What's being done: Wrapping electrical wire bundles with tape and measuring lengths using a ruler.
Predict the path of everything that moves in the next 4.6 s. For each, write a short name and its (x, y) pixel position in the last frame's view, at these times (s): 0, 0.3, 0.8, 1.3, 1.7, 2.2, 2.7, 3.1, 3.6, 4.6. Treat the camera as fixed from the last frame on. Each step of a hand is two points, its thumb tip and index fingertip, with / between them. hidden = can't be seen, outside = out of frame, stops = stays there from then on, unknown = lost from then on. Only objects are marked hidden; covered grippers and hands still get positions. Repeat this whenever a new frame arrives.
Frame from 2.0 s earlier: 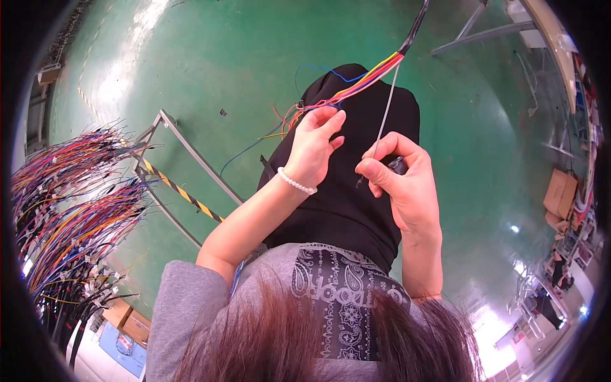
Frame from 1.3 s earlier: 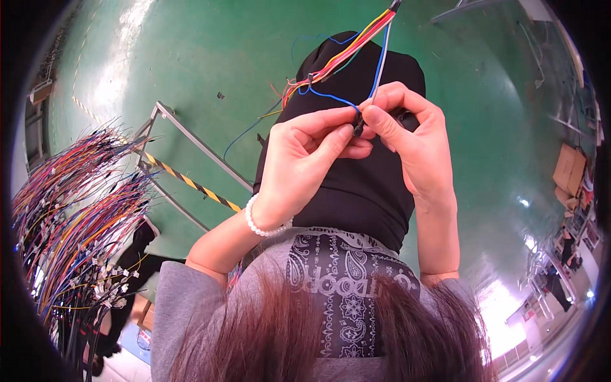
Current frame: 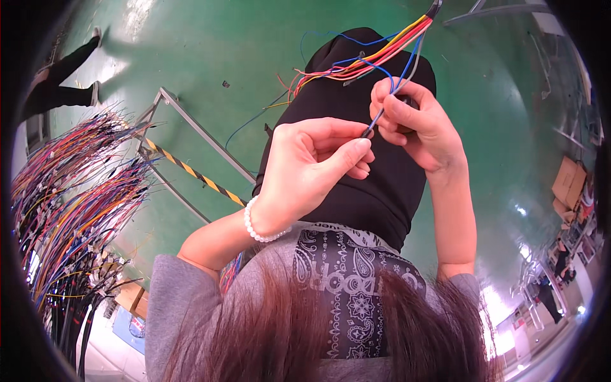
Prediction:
multicolored wire harness with black sleeve: (426, 21) (428, 21) (426, 21) (413, 17) (409, 13) (411, 13) (412, 11) (406, 13) outside (399, 4)
black electrical tape roll: (408, 111) (423, 100) (420, 97) (414, 99) (371, 95) (383, 106) (355, 82) (352, 82) (342, 76) (362, 72)
left hand: (364, 142)/(367, 131) (366, 130)/(369, 114) (382, 107)/(385, 121) (365, 110)/(358, 128) (363, 98)/(360, 130) (358, 105)/(354, 128) (364, 101)/(365, 134) (355, 110)/(350, 112) (334, 65)/(363, 129) (347, 84)/(360, 114)
right hand: (383, 99)/(379, 104) (388, 95)/(383, 98) (384, 96)/(385, 102) (381, 108)/(375, 94) (382, 105)/(351, 85) (393, 126)/(361, 88) (367, 77)/(326, 67) (392, 99)/(368, 111) (382, 68)/(316, 52) (384, 57)/(333, 56)

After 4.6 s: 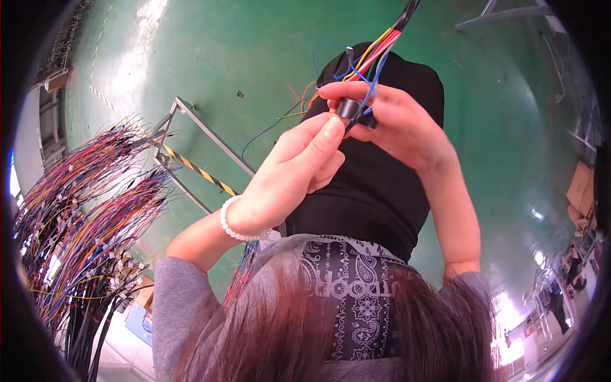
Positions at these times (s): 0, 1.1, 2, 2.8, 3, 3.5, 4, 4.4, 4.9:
multicolored wire harness with black sleeve: (393, 33) (397, 39) (416, 44) (433, 53) (440, 54) (424, 39) (421, 39) (417, 41) (430, 53)
black electrical tape roll: (355, 112) (368, 117) (372, 113) (433, 161) (426, 129) (425, 161) (417, 102) (438, 150) (430, 169)
left hand: (339, 127)/(353, 155) (350, 140)/(345, 139) (369, 150)/(364, 145) (379, 152)/(366, 164) (395, 159)/(372, 175) (356, 146)/(361, 148) (358, 170)/(363, 174) (290, 124)/(310, 128) (359, 151)/(370, 134)
right hand: (374, 100)/(329, 92) (426, 141)/(378, 115) (414, 116)/(381, 105) (407, 147)/(413, 143) (395, 104)/(409, 94) (378, 137)/(373, 137) (378, 86)/(383, 81) (402, 130)/(391, 124) (403, 157)/(396, 151)

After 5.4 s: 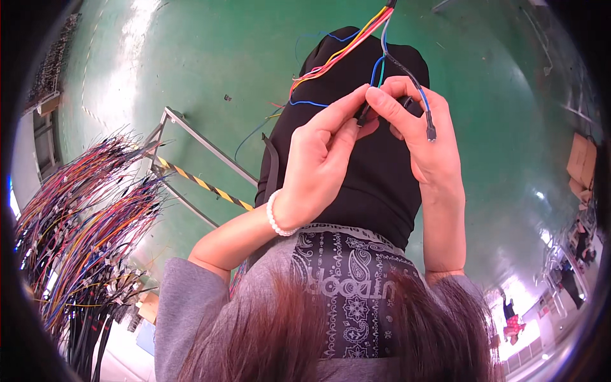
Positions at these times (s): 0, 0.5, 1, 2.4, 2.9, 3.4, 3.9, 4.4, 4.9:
multicolored wire harness with black sleeve: (387, 11) (383, 10) (379, 8) (370, 6) (366, 3) (362, 0) outside outside (366, 1)
black electrical tape roll: (411, 107) (405, 103) (401, 103) (385, 100) (384, 83) (374, 85) (380, 91) (380, 98) (375, 94)
left hand: (354, 118)/(364, 88) (363, 123)/(361, 90) (359, 121)/(355, 92) (343, 121)/(342, 96) (335, 110)/(329, 91) (330, 113)/(336, 108) (316, 108)/(349, 117) (321, 109)/(334, 109) (333, 91)/(335, 83)
right hand: (373, 93)/(379, 105) (368, 93)/(375, 99) (360, 90)/(373, 96) (359, 86)/(345, 91) (346, 76)/(358, 88) (333, 86)/(339, 94) (332, 92)/(338, 97) stops

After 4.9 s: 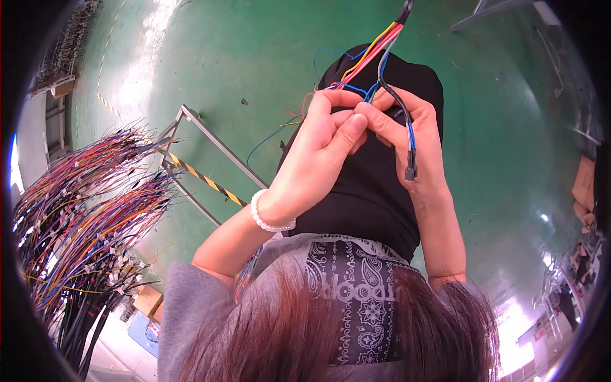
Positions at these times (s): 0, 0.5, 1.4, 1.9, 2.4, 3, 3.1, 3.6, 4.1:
multicolored wire harness with black sleeve: (396, 27) (388, 24) (383, 19) (388, 19) (405, 27) (389, 23) (389, 26) (376, 14) (404, 26)
black electrical tape roll: (397, 116) (396, 118) (363, 104) (367, 116) (354, 88) (334, 84) (337, 88) (355, 97) (348, 92)
left hand: (360, 110)/(360, 101) (350, 110)/(354, 117) (342, 106)/(340, 136) (349, 130)/(334, 135) (360, 112)/(355, 146) (356, 131)/(348, 127) (356, 123)/(354, 132) (339, 100)/(339, 134) (362, 143)/(357, 140)
right hand: (360, 108)/(367, 116) (355, 102)/(358, 86) (364, 116)/(338, 92) (395, 134)/(359, 85) (381, 105)/(333, 58) (376, 125)/(363, 104) (368, 107)/(362, 101) (366, 108)/(349, 87) (338, 99)/(375, 80)

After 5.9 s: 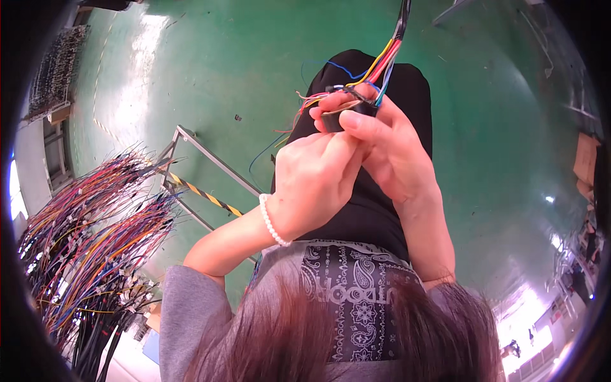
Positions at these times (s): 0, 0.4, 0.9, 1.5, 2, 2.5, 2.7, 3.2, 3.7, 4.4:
multicolored wire harness with black sleeve: (395, 43) (405, 38) (411, 48) (380, 37) (391, 38) (382, 44) (373, 40) (393, 44) (399, 43) (421, 45)
black electrical tape roll: (346, 116) (357, 126) (428, 143) (347, 120) (359, 132) (341, 133) (336, 122) (396, 127) (410, 138) (430, 121)
left hand: (360, 149)/(357, 143) (376, 157)/(363, 166) (365, 158)/(366, 153) (361, 146)/(355, 134) (360, 154)/(364, 134) (349, 155)/(354, 136) (347, 159)/(341, 149) (349, 158)/(337, 154) (345, 149)/(333, 149) (388, 174)/(376, 169)
right hand: (364, 110)/(339, 92) (391, 104)/(344, 98) (426, 162)/(426, 154) (374, 127)/(368, 96) (386, 124)/(352, 95) (347, 115)/(347, 97) (356, 112)/(335, 94) (376, 123)/(371, 107) (385, 129)/(373, 127) (392, 100)/(407, 92)

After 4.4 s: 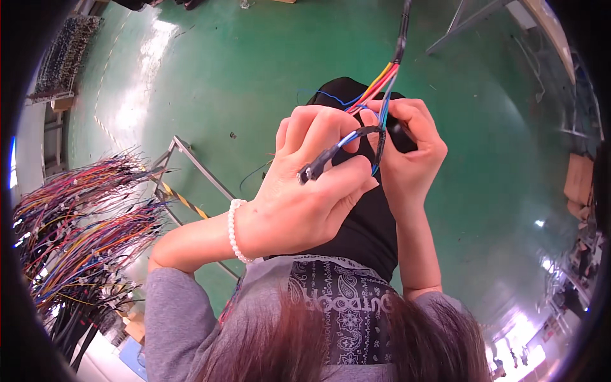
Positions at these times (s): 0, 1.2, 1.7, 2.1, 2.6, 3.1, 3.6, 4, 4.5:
multicolored wire harness with black sleeve: (393, 68) (234, 19) outside hidden hidden hidden hidden hidden hidden
black electrical tape roll: (402, 137) (329, 190) outside hidden hidden hidden hidden hidden hidden
left hand: (361, 183)/(349, 177) (152, 24)/(168, 23) outside unknown
right hand: (368, 118)/(381, 111) (305, 185)/(305, 188) outside unknown

